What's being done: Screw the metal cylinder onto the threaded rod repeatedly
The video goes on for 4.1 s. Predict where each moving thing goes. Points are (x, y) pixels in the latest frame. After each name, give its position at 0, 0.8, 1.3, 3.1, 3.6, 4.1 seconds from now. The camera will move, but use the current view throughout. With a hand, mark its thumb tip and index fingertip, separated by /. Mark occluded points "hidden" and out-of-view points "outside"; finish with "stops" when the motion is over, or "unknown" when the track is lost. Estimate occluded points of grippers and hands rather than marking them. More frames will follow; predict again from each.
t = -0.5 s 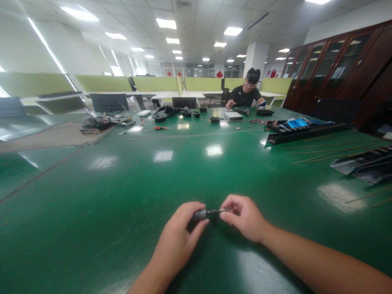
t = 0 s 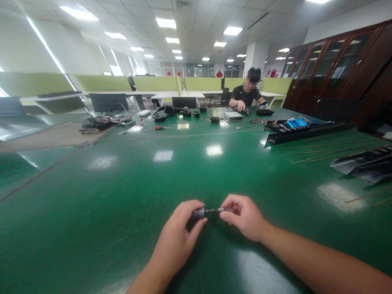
right hand: (221, 215)/(223, 213) (221, 216)/(222, 213) (220, 215)/(223, 213) (223, 197)/(233, 221) (223, 200)/(233, 222) (223, 203)/(228, 226)

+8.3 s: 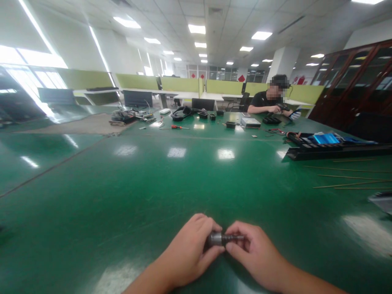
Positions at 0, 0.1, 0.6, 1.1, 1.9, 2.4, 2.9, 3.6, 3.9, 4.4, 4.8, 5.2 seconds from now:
metal cylinder with threaded rod: (218, 238) (219, 239) (219, 239) (219, 239) (218, 238) (217, 237) (216, 238) (213, 238) (212, 237) stops
left hand: (220, 248)/(220, 238) (220, 248)/(220, 238) (222, 248)/(223, 239) (222, 249)/(224, 238) (221, 246)/(222, 235) (220, 246)/(222, 235) (219, 249)/(221, 236) (215, 246)/(219, 233) (213, 245)/(217, 233) (213, 245)/(216, 231) stops
right hand: (229, 247)/(226, 247) (229, 246)/(227, 246) (228, 248)/(226, 250) (228, 245)/(225, 249) (228, 243)/(226, 247) (227, 242)/(227, 248) (228, 243)/(227, 248) (228, 243)/(228, 247) (228, 242)/(230, 247) (228, 241)/(230, 247) (229, 239)/(231, 246) (230, 237)/(233, 246)

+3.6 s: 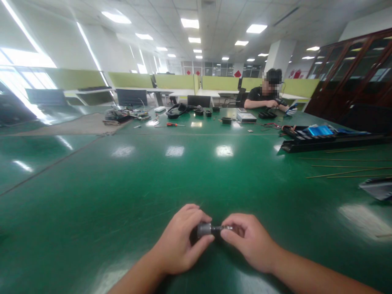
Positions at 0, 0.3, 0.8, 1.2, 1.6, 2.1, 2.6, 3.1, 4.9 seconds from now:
metal cylinder with threaded rod: (206, 229) (205, 228) (204, 227) (204, 227) (203, 226) (202, 225) (202, 224) (189, 205) hidden
left hand: (208, 236)/(211, 224) (206, 236)/(209, 224) (206, 235)/(209, 222) (206, 234)/(208, 222) (205, 233)/(207, 222) (204, 230)/(207, 220) (204, 230)/(207, 219) (194, 207)/(194, 191) (156, 279)/(153, 239)
right hand: (221, 233)/(222, 237) (221, 232)/(223, 237) (221, 232)/(223, 237) (222, 230)/(224, 236) (223, 228)/(226, 236) (223, 226)/(227, 234) (225, 225)/(228, 234) (233, 215)/(235, 231) (224, 264)/(218, 278)

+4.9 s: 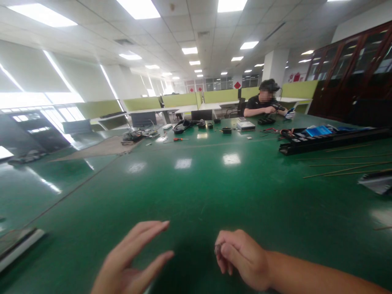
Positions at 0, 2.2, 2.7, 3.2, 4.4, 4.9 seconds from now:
right hand: (219, 249)/(217, 264) (211, 252)/(212, 267) (212, 255)/(212, 268) (215, 250)/(212, 242) (223, 245)/(215, 236) (220, 244)/(215, 239)

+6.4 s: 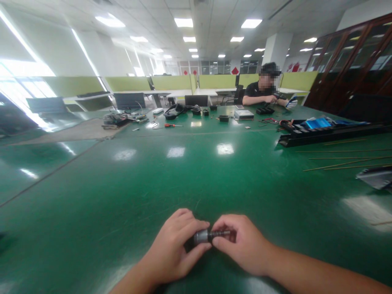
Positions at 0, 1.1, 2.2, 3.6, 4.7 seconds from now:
metal cylinder with threaded rod: (203, 236) (201, 236) (199, 235) (196, 231) (193, 230)
left hand: (205, 244)/(210, 230) (203, 244)/(209, 230) (200, 241)/(206, 227) (196, 238)/(203, 224) (193, 236)/(199, 223)
right hand: (215, 243)/(211, 241) (216, 242)/(213, 241) (215, 240)/(214, 241) (215, 235)/(215, 237) (215, 233)/(217, 234)

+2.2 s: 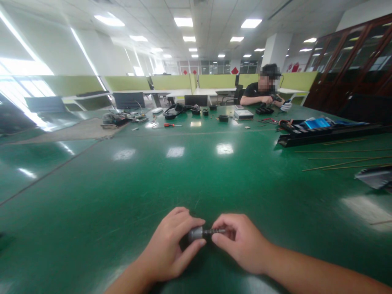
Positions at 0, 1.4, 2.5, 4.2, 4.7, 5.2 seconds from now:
left hand: (199, 240)/(205, 226) (195, 236)/(201, 222) (192, 235)/(198, 222) unknown
right hand: (214, 238)/(213, 240) (214, 234)/(214, 235) (214, 231)/(215, 233) (213, 239)/(214, 241) (213, 239)/(213, 243) (206, 247)/(203, 241)

